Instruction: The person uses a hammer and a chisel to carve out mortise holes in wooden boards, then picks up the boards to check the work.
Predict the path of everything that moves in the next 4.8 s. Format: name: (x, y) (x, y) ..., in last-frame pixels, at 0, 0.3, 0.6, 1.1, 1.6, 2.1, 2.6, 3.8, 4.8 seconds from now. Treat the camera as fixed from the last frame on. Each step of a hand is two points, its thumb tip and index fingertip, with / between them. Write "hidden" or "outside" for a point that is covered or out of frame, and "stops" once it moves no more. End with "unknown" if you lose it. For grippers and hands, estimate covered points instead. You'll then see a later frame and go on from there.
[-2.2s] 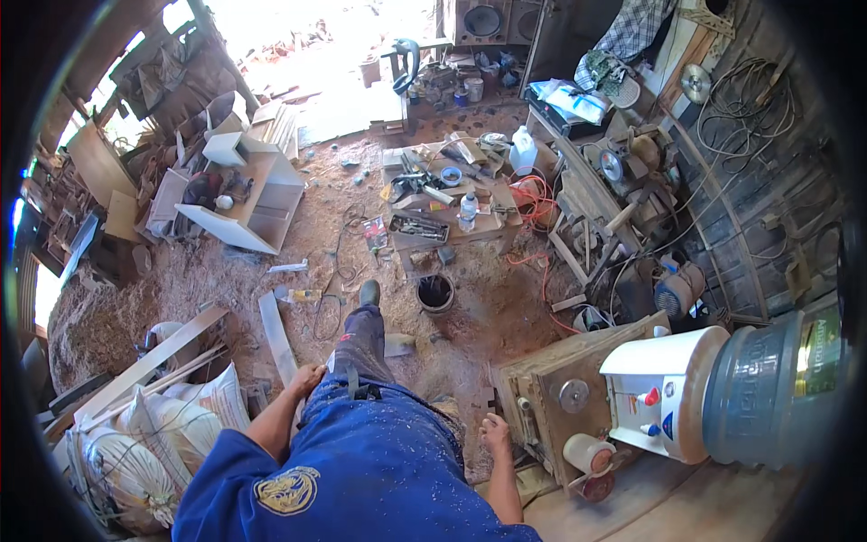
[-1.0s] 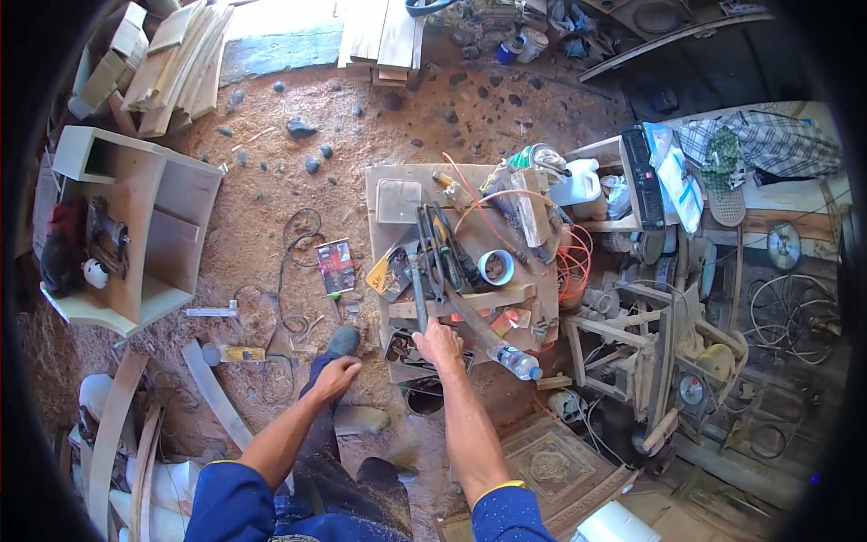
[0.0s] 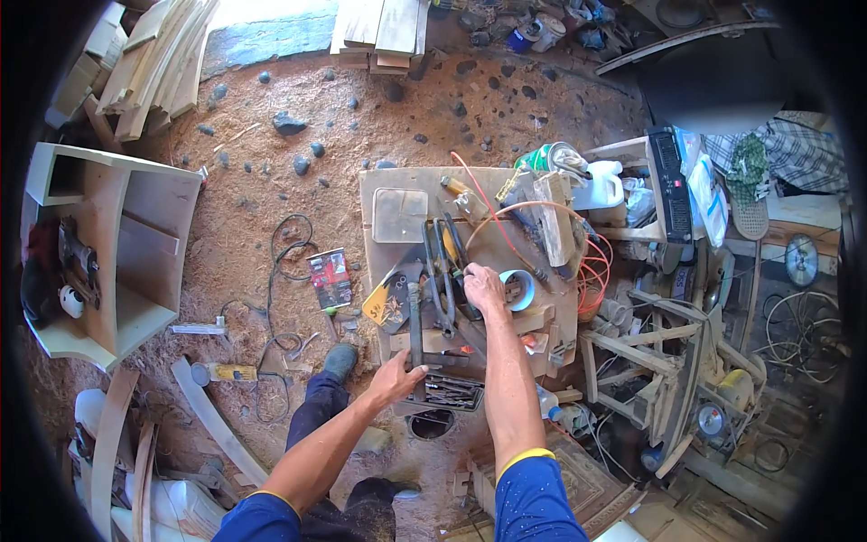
chisel with black wrapped handle: (462, 260) (484, 285) (480, 300) (356, 371) (351, 374) (290, 387) (293, 422) (309, 449) (327, 460)
long dark flat metal file: (416, 329) (426, 340) (398, 326) stops
thin narrow metal chisel: hidden hidden hidden (470, 215) (470, 215) (478, 237) (453, 407) (449, 321) outside
left hand: (427, 368)/(408, 352) (428, 370)/(414, 353) (437, 338)/(428, 313) (376, 330)/(373, 349) (370, 347)/(368, 343) (295, 350)/(301, 348) (291, 383)/(299, 384) (312, 423)/(318, 424) (341, 441)/(339, 440)
right hand: (470, 276)/(470, 278) (483, 273)/(486, 256) (481, 322)/(487, 306) (467, 296)/(477, 280) (468, 266)/(469, 265) (492, 257)/(495, 254) (442, 433)/(432, 433) (443, 326)/(456, 316) outside

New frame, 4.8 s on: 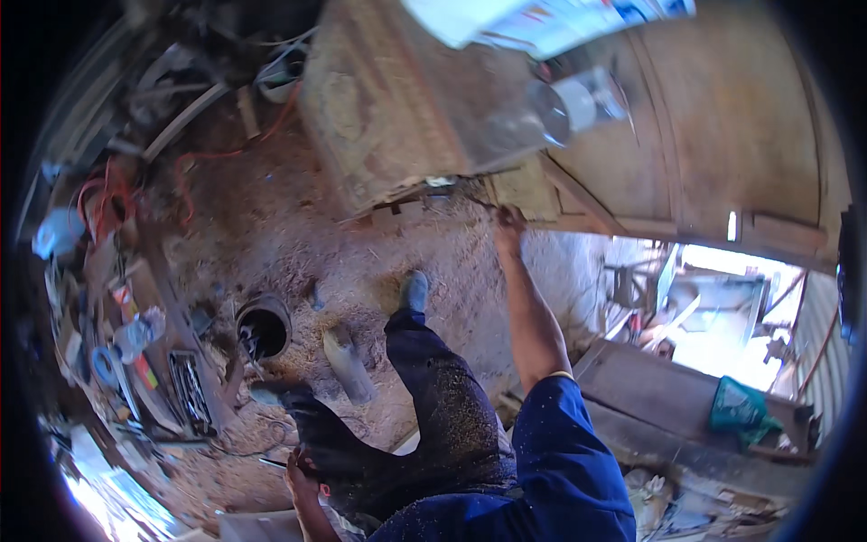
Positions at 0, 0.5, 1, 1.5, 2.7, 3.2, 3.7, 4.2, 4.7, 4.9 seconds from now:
chisel with black wrapped handle: (306, 470) (299, 459) (307, 469) (323, 480) (373, 499) (308, 500) (409, 470) (567, 384) (653, 282) (673, 260)
hammer with wooden handle: hidden hidden hidden hidden (132, 420) (315, 443) (531, 462) (579, 435) (621, 405) (636, 393)
thin narrow metal chisel: (488, 207) (475, 197) (456, 185) hidden hidden hidden hidden hidden hidden hidden
left hand: (290, 452)/(297, 446) (291, 437)/(300, 435) (299, 452)/(306, 450) (314, 454)/(321, 452) (343, 498)/(349, 493) (278, 492)/(285, 491) (329, 436)/(344, 447) (589, 347)/(576, 358) (659, 276)/(649, 282) (679, 252)/(671, 257)
right hand: (496, 210)/(500, 208) (473, 198)/(476, 187) (455, 189)/(457, 172) (448, 197)/(453, 191) (146, 394)/(141, 385) (341, 423)/(338, 402) (509, 460)/(505, 461) (525, 488)/(523, 480) (598, 417)/(593, 415) (615, 401)/(610, 400)

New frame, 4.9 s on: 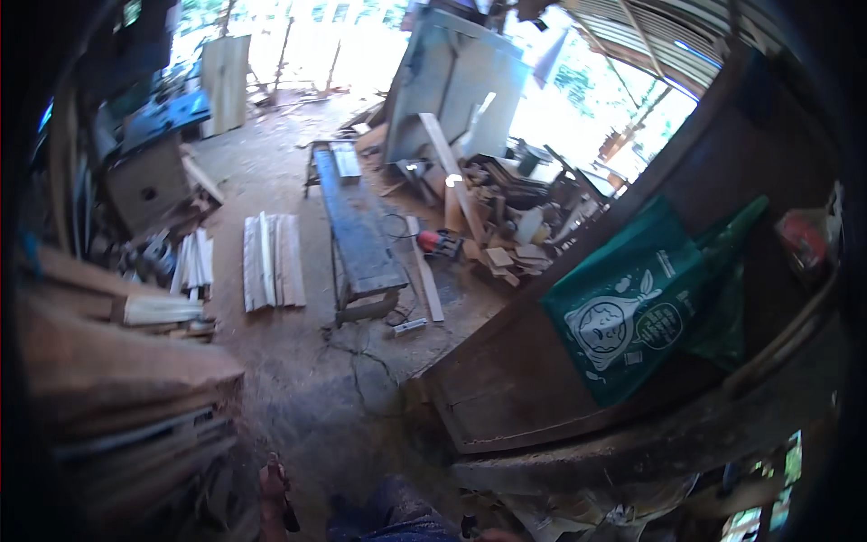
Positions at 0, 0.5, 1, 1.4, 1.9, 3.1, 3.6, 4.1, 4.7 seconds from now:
chisel with black wrapped handle: (283, 499) (253, 360) hidden hidden hidden (328, 118) (323, 124) (332, 136) (338, 126)
hammer with wooden handle: (471, 528) (456, 450) (440, 367) (430, 333) (491, 289) (424, 208) (404, 189) (399, 194) (397, 192)
left hand: (271, 455)/(281, 477) (256, 342)/(260, 351) (272, 289)/(269, 287) (307, 246)/(305, 251) (328, 175)/(325, 182) (334, 122)/(330, 126) (324, 119)/(322, 122) (330, 129)/(330, 132) (338, 120)/(338, 124)
right hand: (474, 533)/(473, 527) (429, 476)/(431, 471) (427, 368)/(434, 377) (431, 342)/(435, 348) (476, 290)/(482, 300) (419, 206)/(423, 214) (399, 185)/(402, 187) stops

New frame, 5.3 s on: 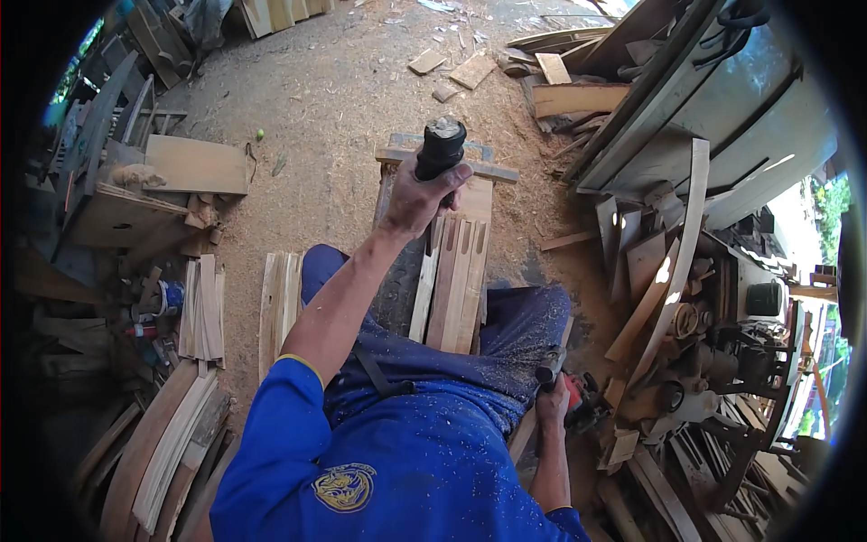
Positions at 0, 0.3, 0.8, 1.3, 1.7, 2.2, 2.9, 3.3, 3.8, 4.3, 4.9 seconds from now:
chisel with black wrapped handle: (438, 163) (448, 157) (446, 164) (450, 162) (465, 165) (449, 157) (446, 179) (453, 206) (443, 218) stops
hammer with wooden handle: (547, 383) (551, 385) (549, 390) (550, 390) (551, 390) (552, 388) (669, 241) (549, 115) (698, 162) (629, 133) (509, 187)
left hand: (470, 170)/(460, 161) (476, 159)/(476, 161) (474, 159)/(468, 161) (478, 161)/(470, 160) (496, 164)/(489, 157) (478, 155)/(473, 157) (475, 180)/(464, 176) (485, 218)/(464, 193) (473, 226)/(456, 208) (479, 226)/(462, 208) (477, 238)/(460, 204)
right hand: (547, 382)/(551, 376) (551, 384)/(554, 377) (550, 384)/(554, 374) (551, 384)/(554, 374) (552, 385)/(554, 373) (551, 383)/(554, 372) (640, 218)/(649, 208) (537, 133)/(558, 106) (611, 145)/(654, 135) (596, 119)/(632, 115) (524, 217)/(532, 197)

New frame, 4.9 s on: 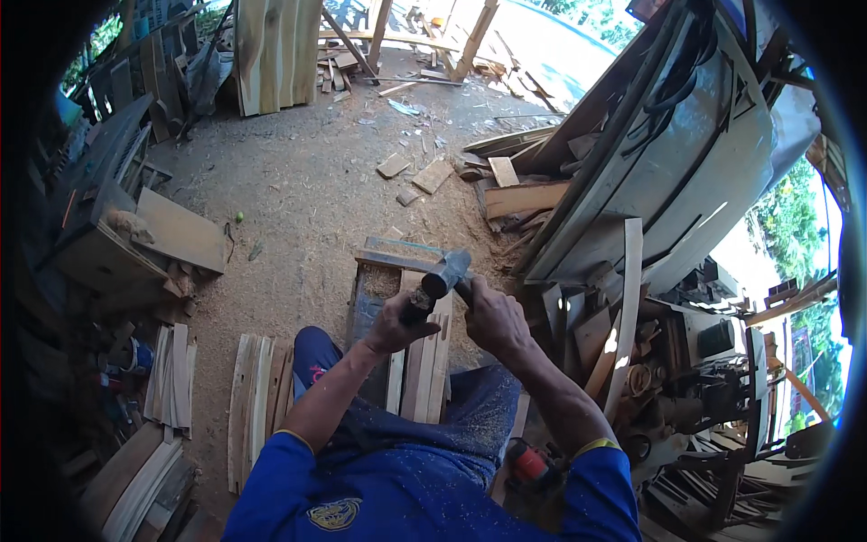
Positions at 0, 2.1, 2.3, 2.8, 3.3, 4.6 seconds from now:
chisel with black wrapped handle: (415, 310) (412, 276) (409, 273) (409, 272) (411, 272) (447, 292)
hammer with wooden handle: (465, 289) (460, 426) (460, 426) (459, 426) (460, 426) (548, 379)
left hand: (440, 330)/(426, 303) (436, 277)/(430, 273) (435, 275)/(429, 271) (434, 273)/(428, 271) (437, 274)/(431, 272) (466, 302)/(463, 287)
right hand: (477, 311)/(483, 296) (461, 438)/(468, 429) (461, 438)/(467, 429) (461, 439)/(467, 431) (461, 439)/(467, 430) (532, 380)/(539, 365)

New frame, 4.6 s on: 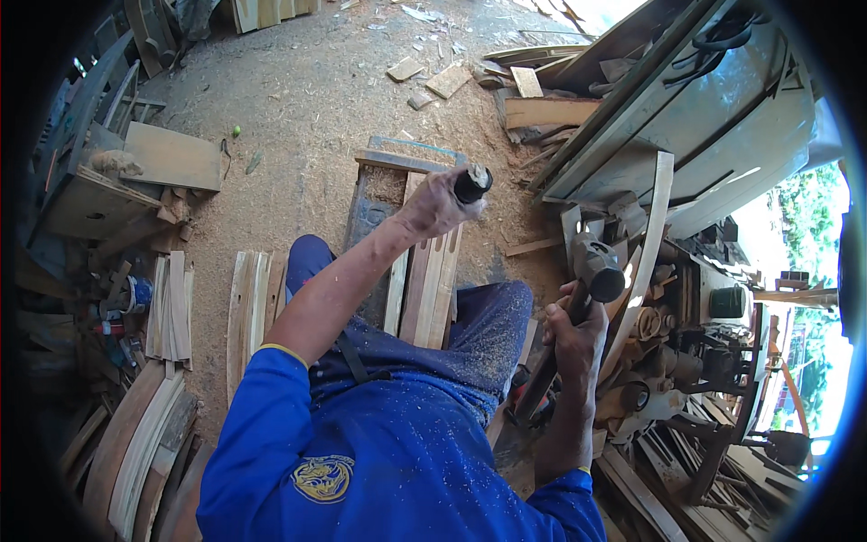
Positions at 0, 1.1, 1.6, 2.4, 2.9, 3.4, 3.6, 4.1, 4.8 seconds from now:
chisel with black wrapped handle: (463, 191) (473, 201) (436, 190) (437, 197) (432, 202) (397, 176) (424, 227) (392, 165) (405, 176)
hammer with wooden handle: (576, 309) (633, 225) (652, 193) (482, 179) (514, 175) (631, 196) (559, 292) (509, 353) (500, 350)
left hand: (485, 204)/(482, 187) (491, 217)/(492, 191) (462, 200)/(451, 189) (461, 206)/(454, 195) (454, 214)/(450, 196) (435, 163)/(424, 163) (448, 217)/(437, 205) (430, 169)/(423, 153) (432, 179)/(429, 170)
right hand: (557, 307)/(567, 290) (607, 205)/(624, 188) (618, 176)/(634, 158) (507, 193)/(517, 186) (520, 192)/(528, 179) (609, 188)/(623, 173) (545, 285)/(555, 276) (501, 347)/(508, 347) (493, 348)/(502, 346)

